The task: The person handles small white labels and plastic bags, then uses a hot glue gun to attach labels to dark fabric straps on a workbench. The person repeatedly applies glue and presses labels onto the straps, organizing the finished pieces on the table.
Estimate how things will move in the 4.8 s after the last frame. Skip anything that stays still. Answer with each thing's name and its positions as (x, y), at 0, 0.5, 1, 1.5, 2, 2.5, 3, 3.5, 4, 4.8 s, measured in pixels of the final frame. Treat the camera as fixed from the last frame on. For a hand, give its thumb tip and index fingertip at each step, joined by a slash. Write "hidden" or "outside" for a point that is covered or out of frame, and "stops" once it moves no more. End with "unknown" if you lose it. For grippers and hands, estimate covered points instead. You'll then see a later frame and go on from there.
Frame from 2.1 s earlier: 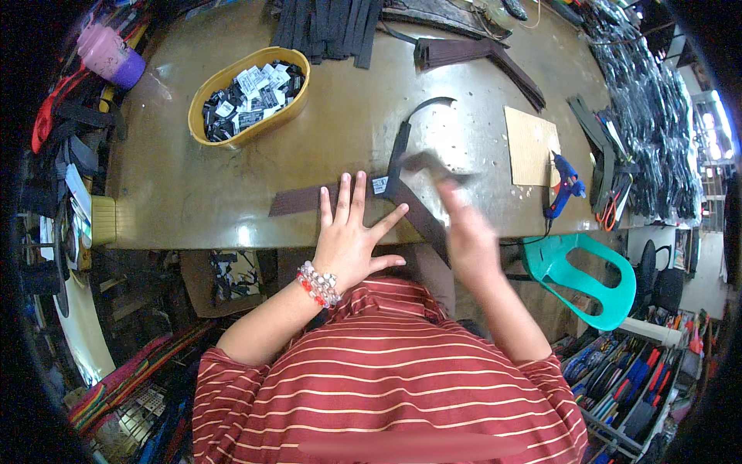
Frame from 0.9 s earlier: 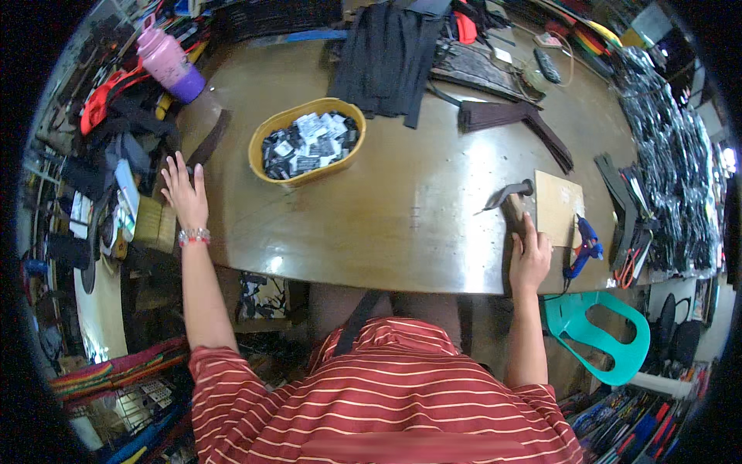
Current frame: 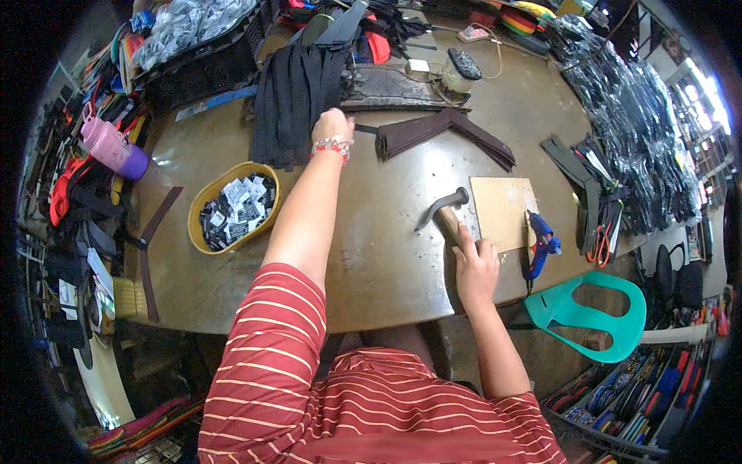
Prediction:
claw hammer with wooden handle: (450, 223) (457, 204) stops
blue hot glue gun: (543, 241) (543, 241) (543, 241) (543, 241) (543, 241) (546, 235) (394, 239) (378, 229) (544, 228) (539, 241)
narrow black strap: (364, 128) (345, 207) (358, 233) (343, 217) (345, 230) stops
left hand: (351, 117)/(336, 123) (360, 211)/(364, 213) (387, 251)/(394, 259) (343, 130)/(338, 111) (357, 268)/(350, 225) (355, 266)/(347, 221) (362, 268)/(352, 214) (362, 269)/(343, 206) (355, 273)/(340, 210) (314, 239)/(289, 181)
right hand: (457, 251)/(463, 224) (375, 294)/(372, 282) (394, 300)/(378, 295) (373, 316)/(363, 303) (366, 336)/(364, 327) (540, 241)/(562, 235) (393, 255)/(409, 238) (381, 250)/(411, 230) (561, 218)/(576, 219) (378, 235)/(378, 226)

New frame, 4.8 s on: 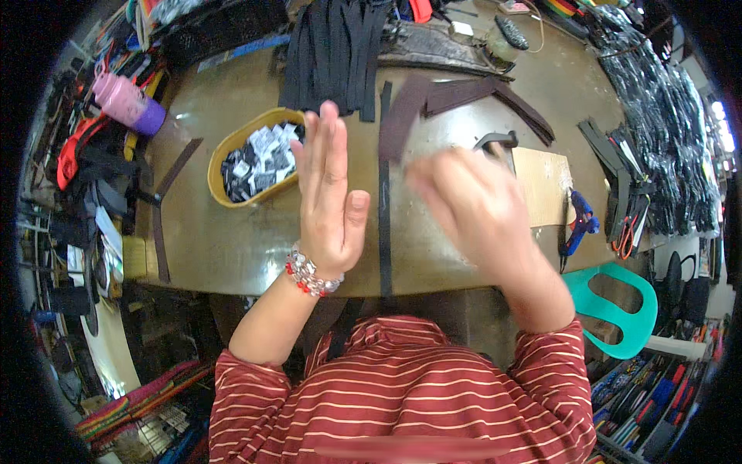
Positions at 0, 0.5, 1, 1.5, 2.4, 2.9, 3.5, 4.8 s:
blue hot glue gun: (581, 219) (581, 219) (582, 219) (506, 183) (500, 157) (580, 215) stops
brown V-shaped strap: (402, 119) (386, 200) stops
small white printed label: hidden hidden hidden hidden hidden hidden (237, 148) (381, 195)
left hand: (360, 190)/(336, 123) (369, 199)/(361, 198) (377, 213)/(389, 197) (371, 198)/(374, 187) (378, 204)/(379, 188) (250, 163)/(257, 155) (238, 149)/(232, 146) (380, 195)/(367, 186)
right hand: (427, 192)/(429, 182) (406, 199)/(404, 190) (566, 217)/(581, 229) (499, 195)/(516, 188) (497, 175)/(509, 159) (567, 235)/(583, 231) (485, 228)/(487, 220) (428, 211)/(427, 210)

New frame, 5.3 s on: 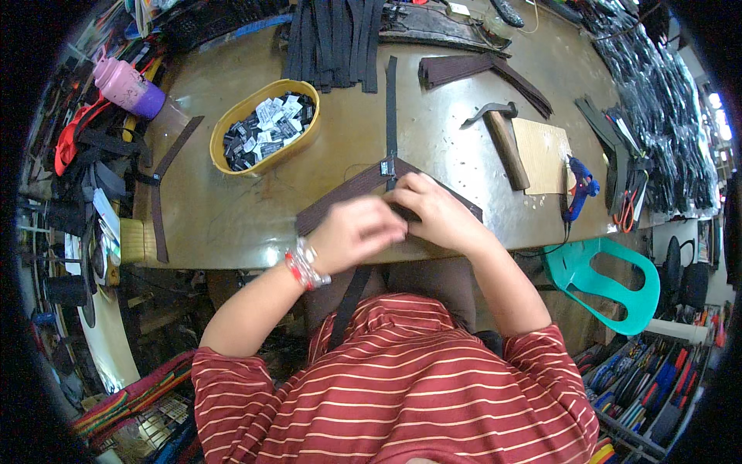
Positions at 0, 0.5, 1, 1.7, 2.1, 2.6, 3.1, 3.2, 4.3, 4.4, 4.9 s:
claw hammer with wooden handle: (504, 144) (504, 144) (504, 144) (501, 178) (447, 222) (508, 151) (512, 161) stops
narrow black strap: (392, 153) (394, 141) (393, 138) (452, 166) (453, 161) (420, 138) (386, 122) (387, 121) (402, 198) stops
brown V-shaped strap: (394, 169) (394, 169) (394, 169) (435, 197) (423, 195) (399, 168) (398, 172) (399, 174) stops
small white printed label: (386, 168) (385, 167) (386, 164) (430, 192) hidden hidden hidden hidden hidden hidden hidden
left hand: (396, 236)/(395, 232) (364, 191)/(385, 178) (369, 193)/(385, 179) (442, 265)/(450, 216) (438, 264)/(441, 221) (358, 166)/(373, 181) (392, 162)/(384, 147) (393, 163)/(384, 145) (384, 237)/(389, 230) (337, 149)/(336, 149) (263, 110)/(246, 107)
right hand: (407, 217)/(398, 203) (393, 151)/(405, 150) (399, 154)/(405, 152) (495, 193)/(506, 154) (455, 247)/(454, 215) (509, 170)/(510, 148) (387, 96)/(405, 101) (394, 111)/(410, 113) (417, 188)/(408, 169) stops

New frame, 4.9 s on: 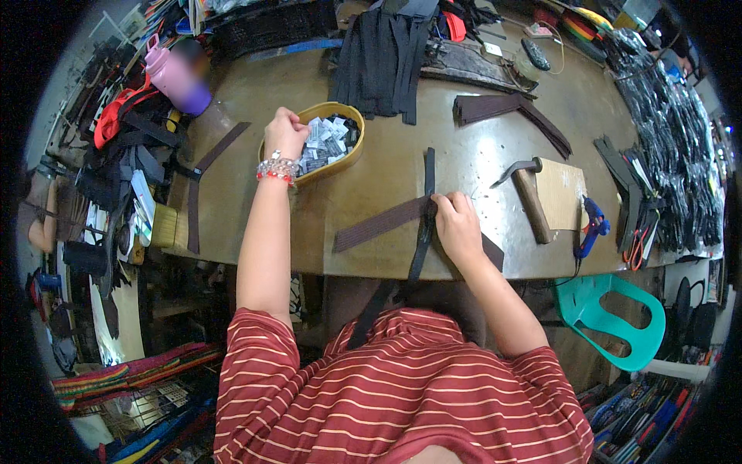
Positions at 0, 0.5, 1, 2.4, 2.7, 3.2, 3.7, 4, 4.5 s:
blue hot glue gun: (594, 224) (594, 224) (594, 224) (607, 203) (474, 208) (467, 191) (590, 224) stops
small white printed label: hidden (303, 116) (441, 201) (408, 200) (410, 194) (412, 197) (426, 219) (447, 250) (437, 206)
left hand: (308, 126)/(292, 121) (307, 116)/(302, 113) (435, 210)/(433, 194) (399, 197)/(400, 195) (399, 193)/(402, 192) (400, 197)/(403, 194) (419, 216)/(420, 215) (441, 250)/(440, 250) (417, 216)/(424, 202)
right hand: (441, 212)/(437, 198) (441, 206)/(439, 196) (446, 210)/(444, 198) (593, 204)/(607, 204) (469, 226)/(488, 214) (466, 209)/(484, 198) (576, 235)/(589, 241) (444, 258)/(448, 258) (438, 205)/(448, 209)

